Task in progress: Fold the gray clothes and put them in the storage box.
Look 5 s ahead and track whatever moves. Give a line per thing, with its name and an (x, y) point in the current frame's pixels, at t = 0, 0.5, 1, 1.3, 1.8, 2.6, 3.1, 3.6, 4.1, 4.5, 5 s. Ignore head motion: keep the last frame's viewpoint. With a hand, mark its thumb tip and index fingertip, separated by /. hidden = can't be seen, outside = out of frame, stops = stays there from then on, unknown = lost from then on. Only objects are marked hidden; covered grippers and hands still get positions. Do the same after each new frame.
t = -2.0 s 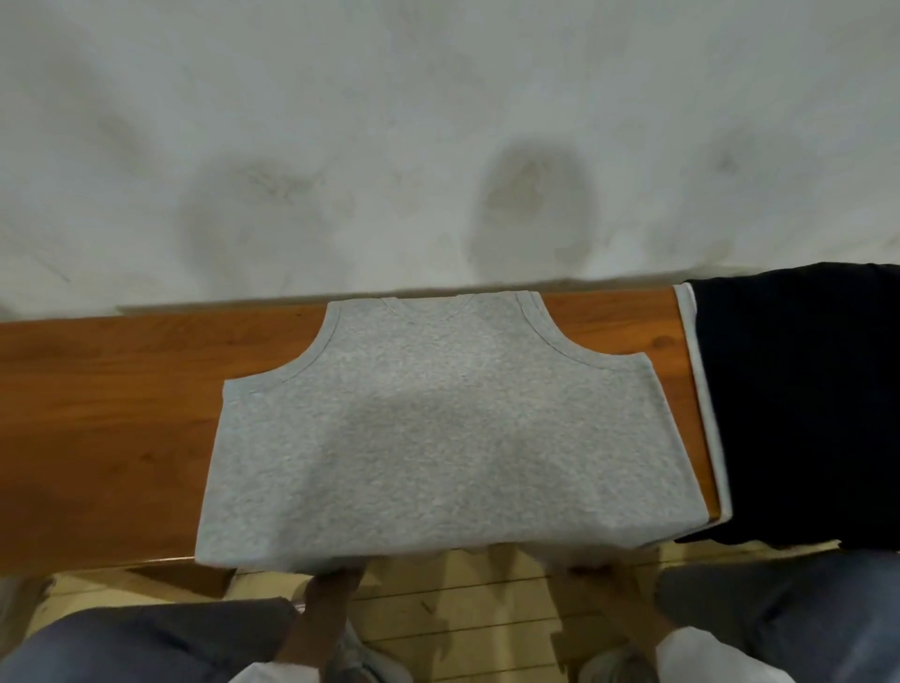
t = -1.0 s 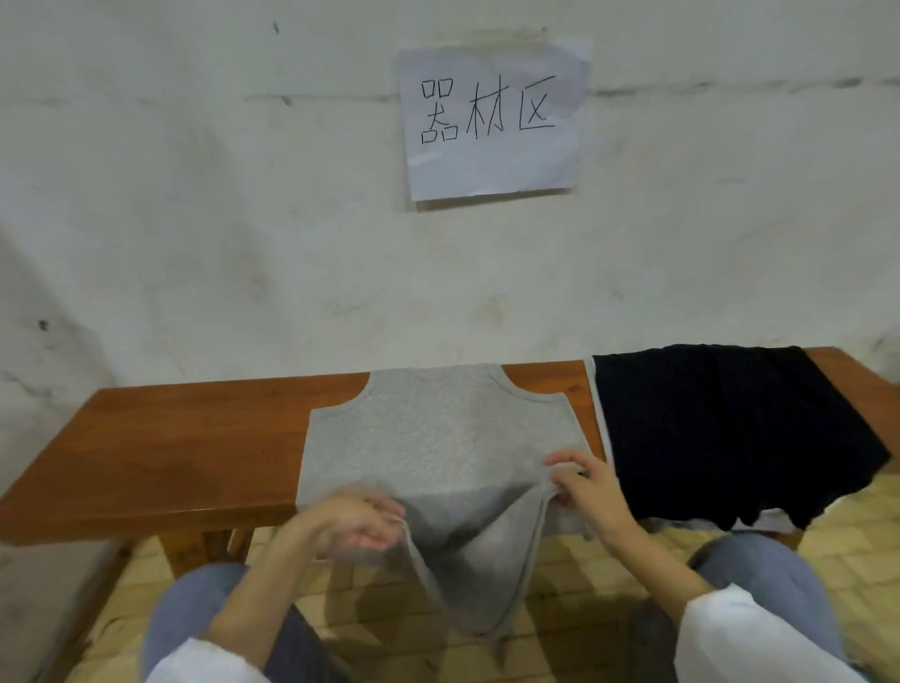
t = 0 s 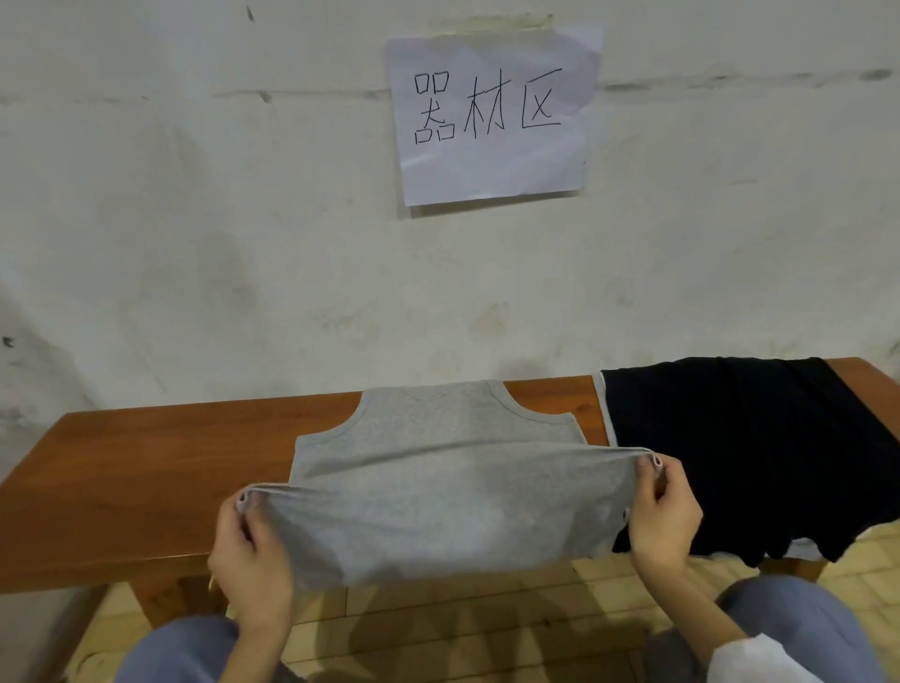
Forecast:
gray sleeveless top: (453, 493) (447, 478) (446, 480) (439, 484) (449, 483) (432, 469) (444, 519) (448, 473) (438, 477) (443, 455) (445, 458)
left hand: (254, 493)/(267, 492) (296, 429)/(301, 448) (300, 430)/(282, 434) (287, 476)/(274, 487) (319, 583)/(314, 562) (211, 480)/(212, 488) (188, 487)/(213, 500) (278, 419)/(293, 410) (321, 428)/(326, 426) (302, 390)/(309, 387) (404, 413)/(400, 400)
right hand: (644, 458)/(636, 457) (577, 410)/(586, 435) (570, 417)/(582, 398) (559, 482)/(557, 471) (573, 554)/(577, 550) (651, 446)/(635, 450) (678, 446)/(662, 476) (590, 387)/(574, 402) (533, 391)/(540, 394) (582, 375)/(585, 382) (488, 412)/(505, 388)

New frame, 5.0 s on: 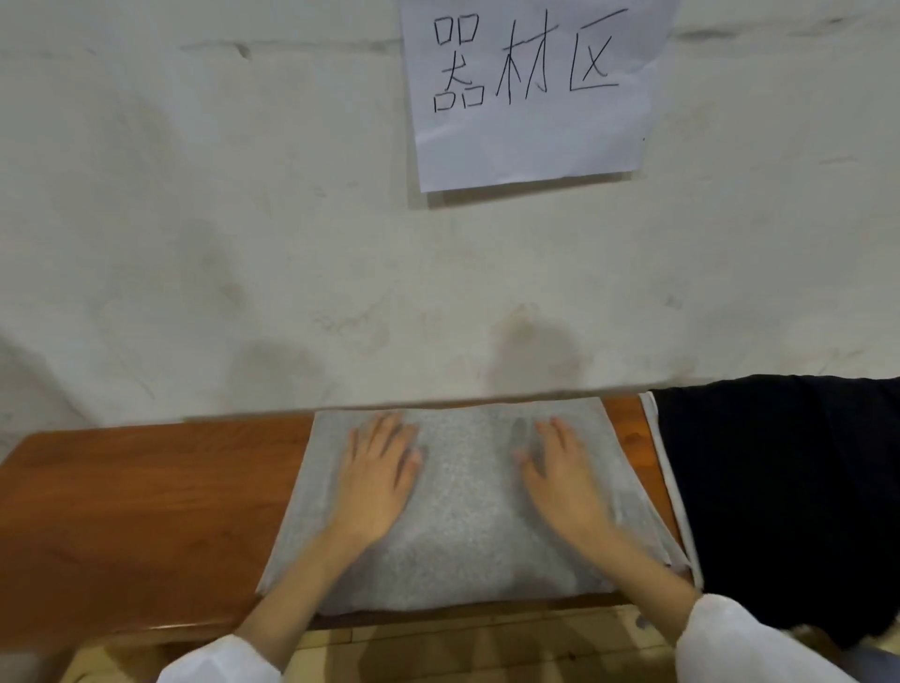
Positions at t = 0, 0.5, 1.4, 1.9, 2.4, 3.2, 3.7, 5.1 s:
gray sleeveless top: (467, 504) (459, 523) (485, 529) (493, 546) (480, 551) (494, 600) (487, 480) (478, 507)
left hand: (418, 451)/(412, 427) (439, 504)/(413, 456) (453, 549)/(441, 524) (470, 542)/(459, 484) (464, 623)/(441, 534) (403, 508)/(398, 515) (398, 545)/(444, 514) (369, 430)/(369, 437)
right hand: (520, 449)/(539, 416) (488, 518)/(492, 449) (503, 541)/(508, 459) (523, 569)/(536, 475) (523, 601)/(534, 533) (585, 504)/(597, 525) (597, 524)/(570, 509) (526, 415)/(529, 416)

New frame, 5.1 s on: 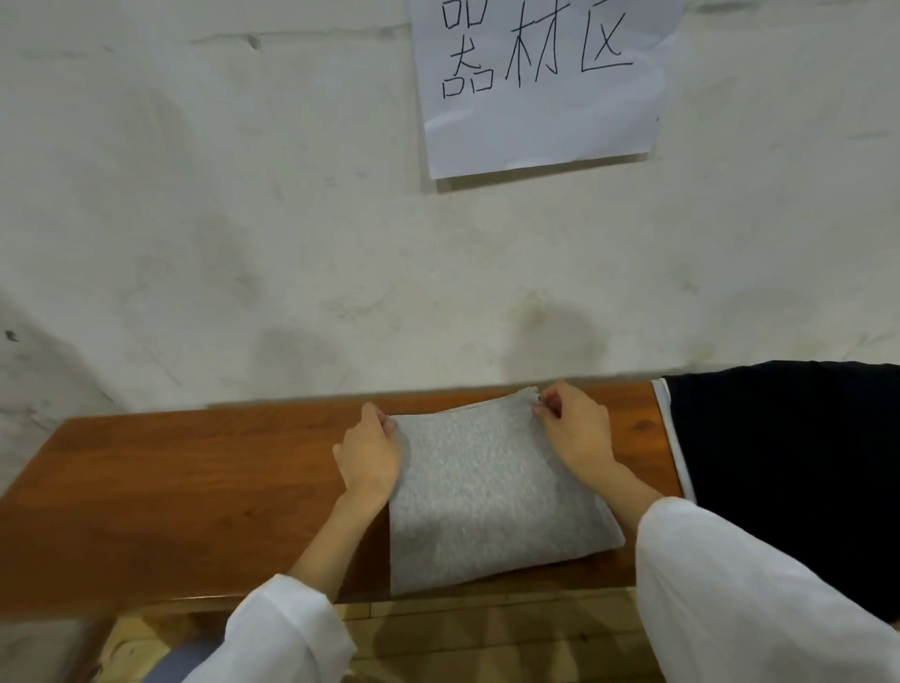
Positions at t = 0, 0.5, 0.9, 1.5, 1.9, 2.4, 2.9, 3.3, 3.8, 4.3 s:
gray sleeveless top: (489, 490) (487, 484) (495, 491) (480, 492) (636, 533) outside outside outside outside outside
left hand: (383, 416)/(383, 422) (504, 475)/(486, 432) (471, 475)/(475, 453) (489, 557)/(512, 502) (579, 533)/(593, 540) outside outside outside outside outside
right hand: (537, 401)/(540, 403) (502, 458)/(494, 425) (562, 476)/(560, 441) (572, 487)/(591, 480) (748, 550)/(723, 535) outside outside outside outside outside

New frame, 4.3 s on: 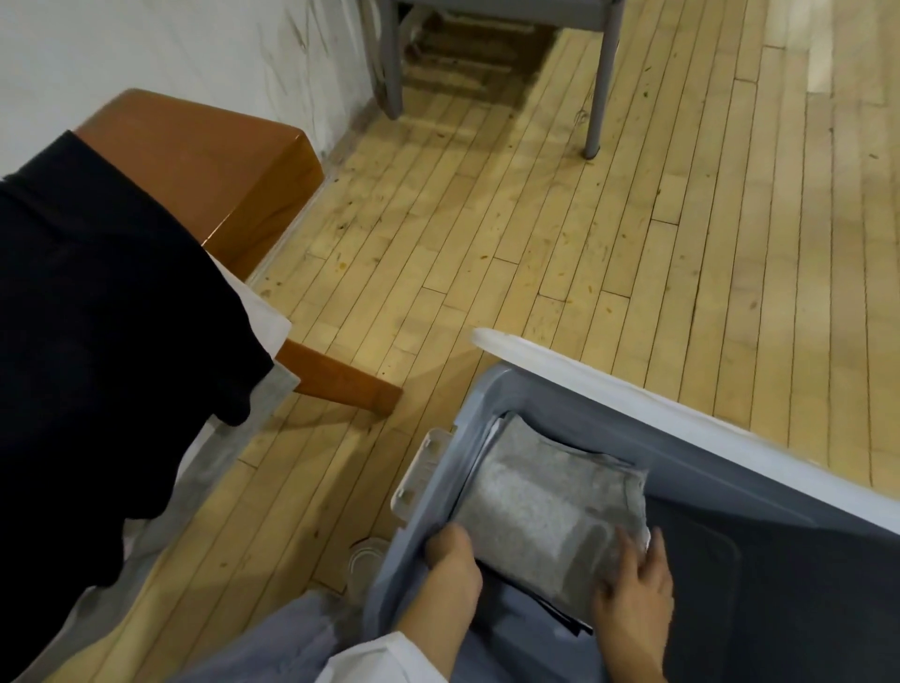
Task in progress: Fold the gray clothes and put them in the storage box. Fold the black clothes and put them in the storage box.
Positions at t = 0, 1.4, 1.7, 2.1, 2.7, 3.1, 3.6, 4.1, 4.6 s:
black sleeveless top: (98, 373) (127, 376) (104, 381) (87, 371) outside outside outside outside outside
left hand: (453, 528)/(450, 531) outside outside outside unknown
right hand: (604, 586)/(618, 527) outside outside outside unknown

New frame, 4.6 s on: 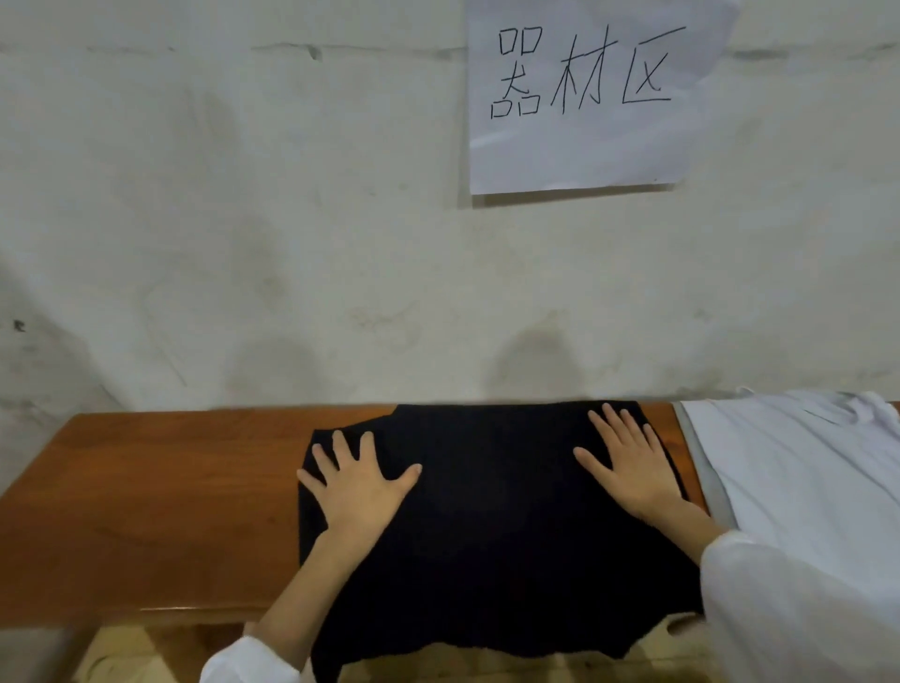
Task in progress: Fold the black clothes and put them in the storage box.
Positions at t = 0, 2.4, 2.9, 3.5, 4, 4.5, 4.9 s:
black sleeveless top: (492, 524) hidden (484, 560) (504, 562) (493, 539) (478, 507) (477, 509)

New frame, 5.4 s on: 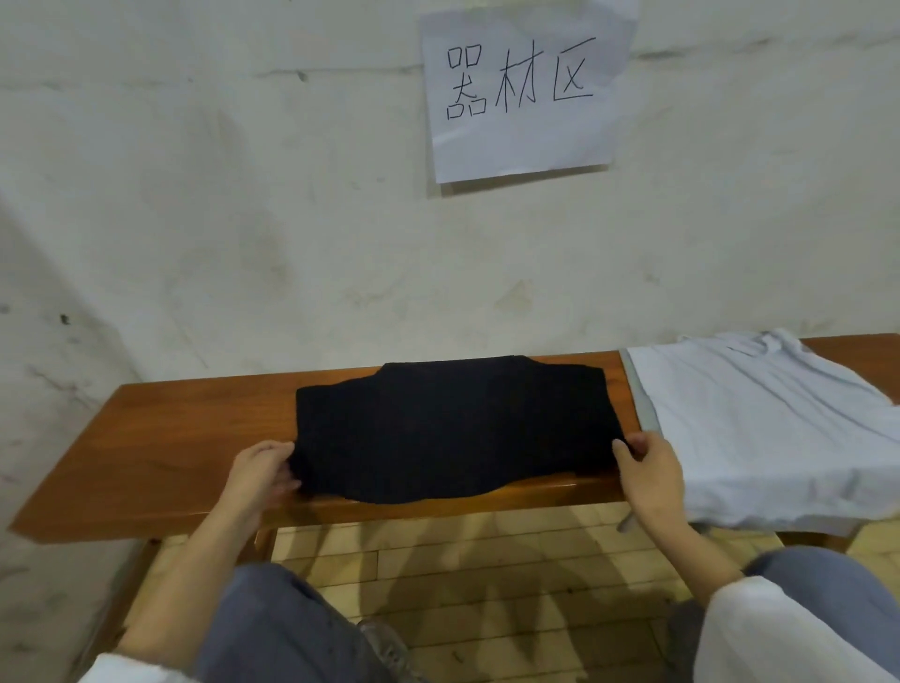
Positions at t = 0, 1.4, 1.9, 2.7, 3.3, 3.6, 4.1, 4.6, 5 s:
black sleeveless top: (457, 430) (461, 435) (474, 452) (472, 420) (470, 431) (482, 447) (490, 447) (494, 442) (488, 459)
left hand: (294, 449)/(303, 452) (317, 515)/(345, 494) (290, 453)/(308, 467) (299, 375)/(317, 338) (435, 390)/(429, 366) (450, 434)/(427, 416) (483, 419)/(477, 391) (486, 445)/(483, 403) (484, 505)/(475, 430)
right hand: (619, 439)/(622, 445) (605, 464)/(588, 460) (689, 451)/(661, 452) (631, 346)/(604, 330) (499, 394)/(523, 367) (500, 390)/(512, 361) (493, 410)/(520, 380) (513, 431)/(518, 392) (512, 504)/(518, 426)

